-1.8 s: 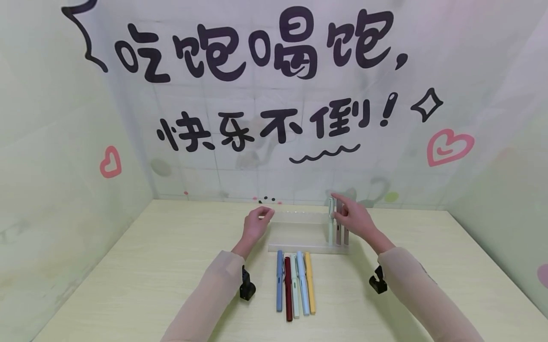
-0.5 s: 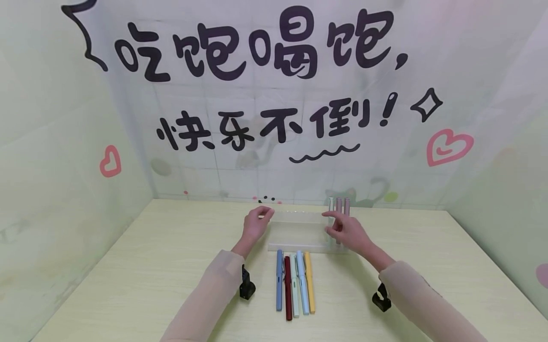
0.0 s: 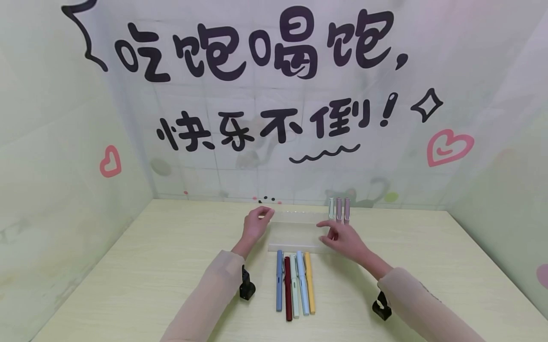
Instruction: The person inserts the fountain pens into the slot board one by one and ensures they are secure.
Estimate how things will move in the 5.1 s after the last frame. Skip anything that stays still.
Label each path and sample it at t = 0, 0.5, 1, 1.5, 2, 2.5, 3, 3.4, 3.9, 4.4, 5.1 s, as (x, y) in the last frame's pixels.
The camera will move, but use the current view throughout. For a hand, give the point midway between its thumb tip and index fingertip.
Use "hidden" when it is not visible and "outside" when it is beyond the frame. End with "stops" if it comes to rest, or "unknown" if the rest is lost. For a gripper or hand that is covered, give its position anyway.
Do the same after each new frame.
yellow fountain pen: (310, 282) (310, 282) (310, 282) (310, 283) (311, 284) (313, 287) (321, 287) (320, 285) (316, 276) (318, 259) (326, 239)
right hand: (311, 233) (307, 241) (301, 251) (297, 257) (300, 260) (301, 263) (302, 260) (301, 258) (302, 247) (307, 231) (315, 211)

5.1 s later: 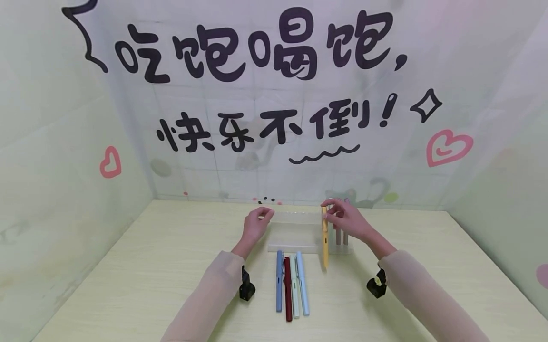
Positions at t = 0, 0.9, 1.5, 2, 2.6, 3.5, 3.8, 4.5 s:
yellow fountain pen: (325, 239) (327, 222) (327, 220) (327, 222) (324, 223) stops
right hand: (315, 212) (322, 198) (324, 199) (321, 203) (316, 204) stops

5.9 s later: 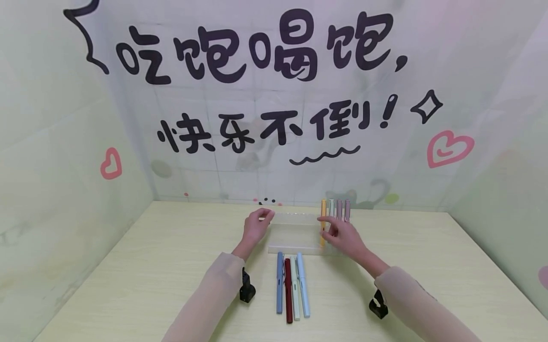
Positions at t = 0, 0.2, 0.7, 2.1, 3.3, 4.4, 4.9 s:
light blue fountain pen: (303, 285) (303, 285) (303, 285) (303, 285) (315, 289) (316, 274) (317, 261)
right hand: (311, 227) (310, 230) (306, 241) (288, 262) (299, 261) (303, 242) (305, 230)

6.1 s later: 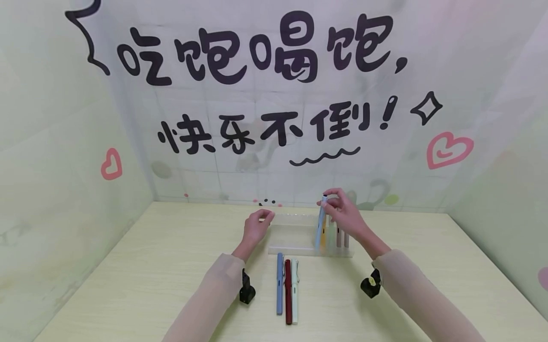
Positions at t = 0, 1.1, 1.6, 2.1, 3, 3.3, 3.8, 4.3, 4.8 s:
right hand: (316, 199) (312, 206) (309, 206) (308, 207) (309, 206) (309, 206) (310, 206) (306, 216) (304, 235)

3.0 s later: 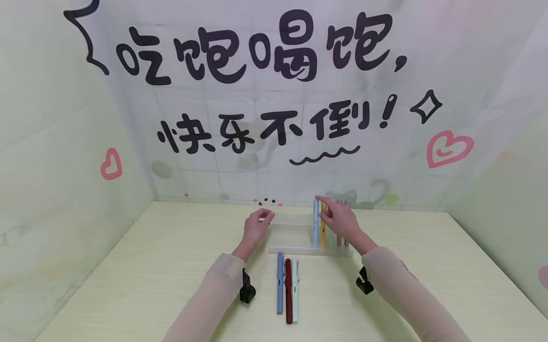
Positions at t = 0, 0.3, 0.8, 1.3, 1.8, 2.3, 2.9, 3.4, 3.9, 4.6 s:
pale mint fountain pen: (295, 291) (295, 291) (295, 291) (295, 291) (295, 291) (295, 291) (295, 291) (295, 291) (296, 293) (314, 292)
right hand: (309, 205) (309, 205) (310, 205) (306, 215) (304, 234) (300, 247) (291, 257) (286, 262) (285, 265) (291, 269)

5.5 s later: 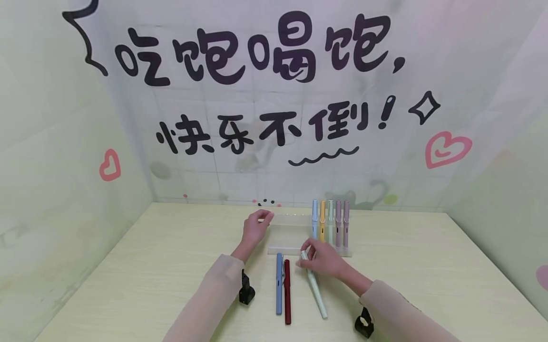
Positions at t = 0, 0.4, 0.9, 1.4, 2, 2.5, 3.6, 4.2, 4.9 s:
pale mint fountain pen: (314, 285) (314, 280) (313, 273) (315, 263) (317, 246) (317, 233) (311, 220) (309, 223) (308, 226)
right hand: (292, 257) (293, 252) (295, 243) (299, 233) (304, 217) (306, 205) (304, 195) (300, 201) (297, 204)

